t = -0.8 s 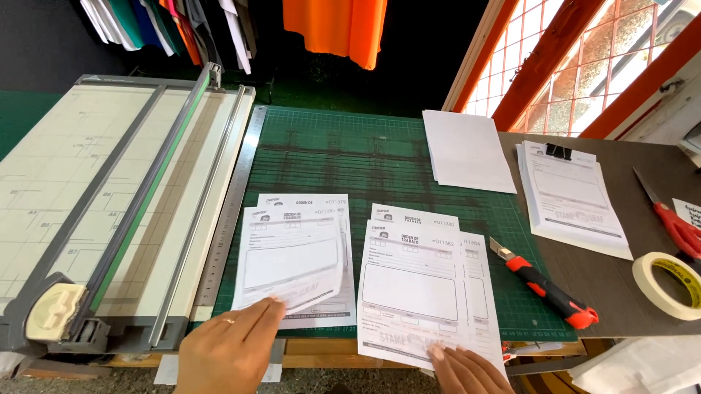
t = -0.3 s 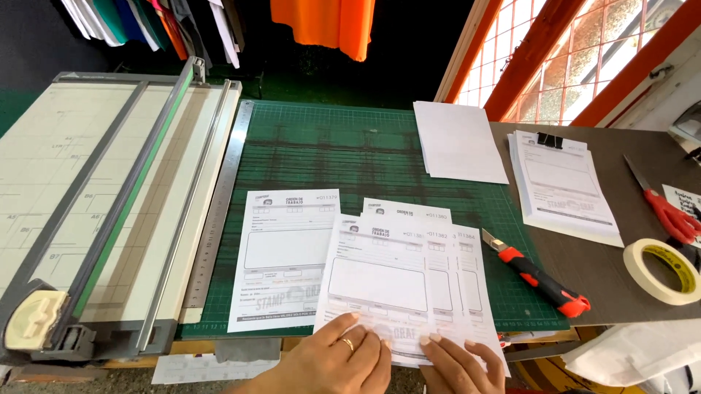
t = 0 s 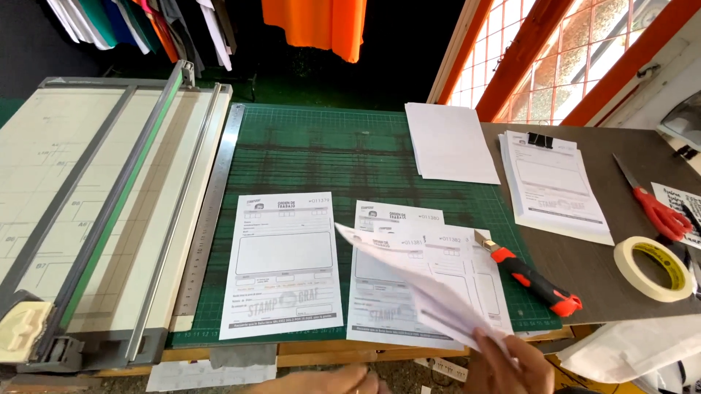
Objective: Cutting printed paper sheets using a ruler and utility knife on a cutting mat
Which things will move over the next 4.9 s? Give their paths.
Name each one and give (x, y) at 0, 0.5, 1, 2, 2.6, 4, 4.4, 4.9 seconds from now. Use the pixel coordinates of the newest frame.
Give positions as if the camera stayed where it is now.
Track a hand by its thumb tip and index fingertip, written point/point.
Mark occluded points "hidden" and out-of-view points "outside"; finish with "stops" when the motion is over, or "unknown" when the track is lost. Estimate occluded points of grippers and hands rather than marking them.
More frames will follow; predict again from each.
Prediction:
bunch of printed work order forms: (429, 287) (505, 252) (438, 285) (397, 280) (403, 268) (386, 249) (389, 254) (364, 261)
printed work order sheet: (386, 278) (376, 262) (349, 257) hidden hidden hidden hidden hidden
printed work order sheet: (283, 263) (283, 263) (283, 263) (259, 235) hidden hidden hidden hidden
left hand: (386, 387)/(397, 371) (332, 312)/(350, 293) (346, 310)/(354, 292) (229, 301)/(233, 287) (244, 327)/(196, 273) (319, 242)/(319, 223) (327, 248)/(328, 233) (322, 260)/(335, 244)
right hand: (482, 337)/(482, 336) (526, 311)/(553, 321) (438, 349)/(418, 339) (399, 358)/(403, 334) (445, 325)/(478, 317) (436, 273)/(449, 254) (433, 272)/(442, 255) (428, 249)/(415, 240)

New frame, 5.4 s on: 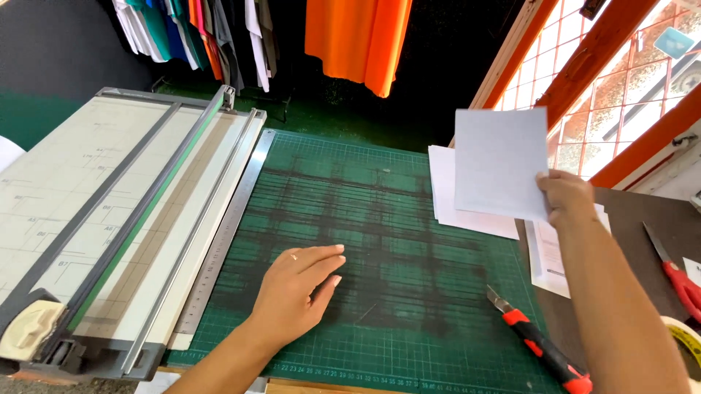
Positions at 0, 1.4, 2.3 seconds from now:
stack of large white paper sheets: (9, 151) (9, 151) outside
left hand: (335, 276)/(342, 261) outside outside
right hand: (534, 176)/(542, 171) (105, 261)/(123, 243) outside

